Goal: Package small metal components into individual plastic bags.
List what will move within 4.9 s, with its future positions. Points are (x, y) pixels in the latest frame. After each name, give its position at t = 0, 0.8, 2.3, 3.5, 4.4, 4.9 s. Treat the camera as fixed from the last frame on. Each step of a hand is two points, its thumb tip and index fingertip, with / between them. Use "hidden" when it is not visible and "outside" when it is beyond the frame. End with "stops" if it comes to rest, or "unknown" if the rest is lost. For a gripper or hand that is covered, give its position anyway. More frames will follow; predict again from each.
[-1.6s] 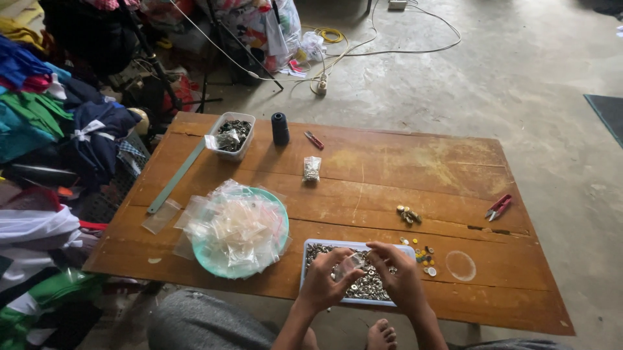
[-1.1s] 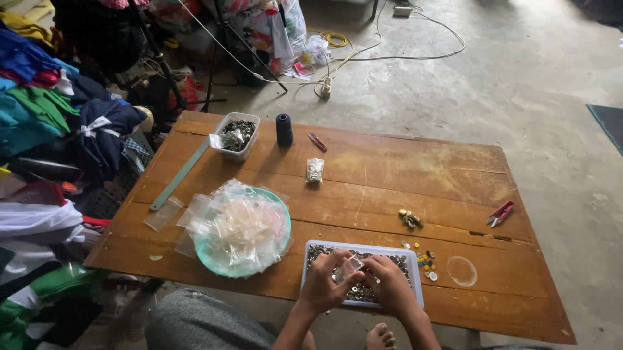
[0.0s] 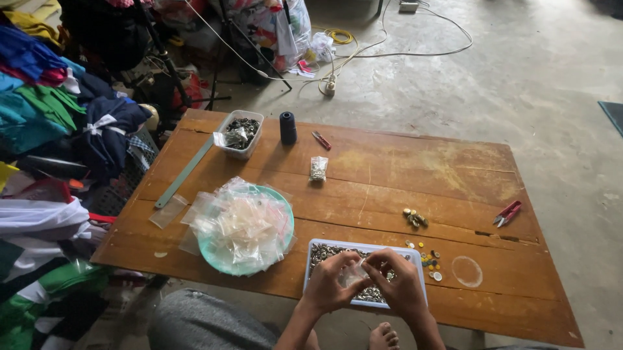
small clear zip bag: (352, 273) (353, 268) (362, 262) (348, 268) stops
right hand: (364, 267)/(368, 264) (365, 273)/(356, 265) (371, 260)/(367, 253) (358, 279)/(354, 266) (355, 280)/(353, 271) (362, 276)/(364, 273)

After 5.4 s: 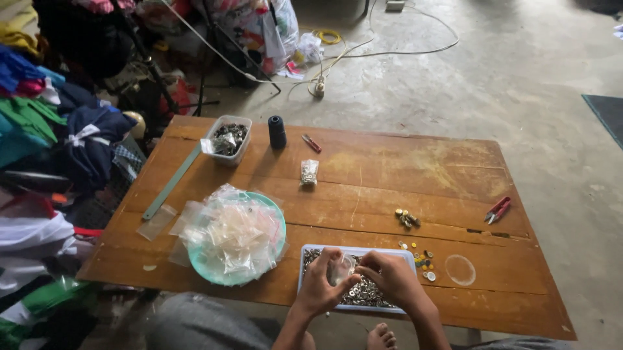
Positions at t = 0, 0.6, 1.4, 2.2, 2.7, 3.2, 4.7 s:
right hand: (357, 271)/(362, 270) (357, 263)/(359, 260) (355, 275)/(353, 270) (353, 277)/(357, 260) (357, 265)/(356, 259) (360, 265)/(358, 259) (352, 274)/(347, 264)

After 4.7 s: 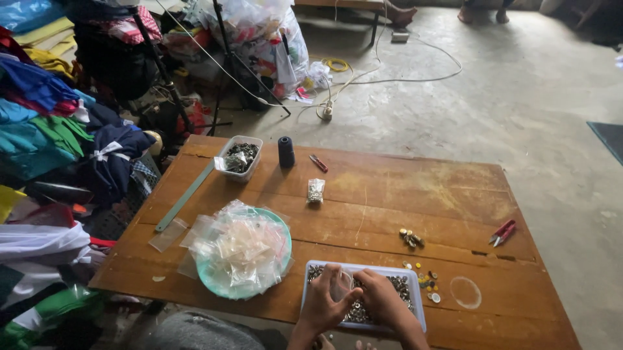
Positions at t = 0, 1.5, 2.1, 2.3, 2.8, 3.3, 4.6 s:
small clear zip bag: (341, 285) (346, 292) (345, 287) (345, 287) (348, 290) stops
left hand: (361, 291)/(343, 276) (367, 304)/(352, 279) (362, 293)/(347, 278) (362, 294)/(348, 279) (365, 298)/(350, 279) (364, 299)/(352, 280) (362, 298)/(353, 295)
right hand: (356, 294)/(352, 284) (354, 289)/(354, 282) (360, 290)/(361, 288) (360, 285)/(357, 276) (359, 281)/(361, 280) (354, 288)/(349, 279) outside

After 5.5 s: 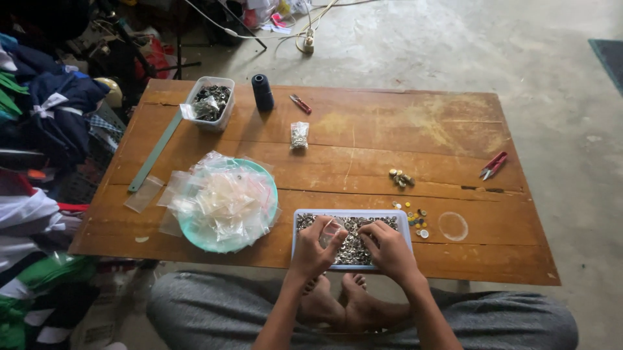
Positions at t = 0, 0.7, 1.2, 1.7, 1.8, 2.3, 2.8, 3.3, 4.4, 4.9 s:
small clear zip bag: (332, 232) (336, 236) (336, 239) (343, 233) (343, 232) (343, 234) (343, 232) (343, 231) (347, 235) (337, 233)
left hand: (350, 233)/(340, 228) (358, 244)/(341, 231) (356, 245)/(342, 230) (353, 248)/(346, 241) (353, 248)/(346, 239) (353, 247)/(344, 237) (351, 246)/(347, 238) (353, 249)/(341, 245) (353, 250)/(341, 250) (353, 248)/(340, 220)
right hand: (362, 236)/(359, 233) (363, 230)/(362, 223) (347, 243)/(344, 235) (353, 231)/(356, 232) (350, 232)/(353, 229) (351, 228)/(352, 225) (352, 230)/(351, 224) (352, 227)/(352, 222) (353, 234)/(358, 233) (349, 245)/(344, 231)

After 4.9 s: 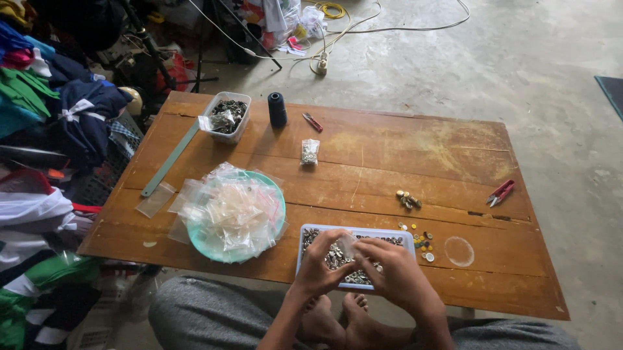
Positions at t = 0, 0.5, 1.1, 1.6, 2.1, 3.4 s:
small clear zip bag: (345, 248) (339, 252) (332, 241) (338, 242) (338, 243) (339, 248)
left hand: (360, 263)/(348, 235) (357, 260)/(347, 238) (341, 245)/(337, 228) (348, 247)/(342, 229) (349, 249)/(342, 230) (351, 252)/(345, 236)
right hand: (356, 261)/(352, 246) (352, 263)/(346, 249) (350, 244)/(357, 230) (344, 255)/(349, 235) (341, 261)/(347, 249) (348, 255)/(353, 253)

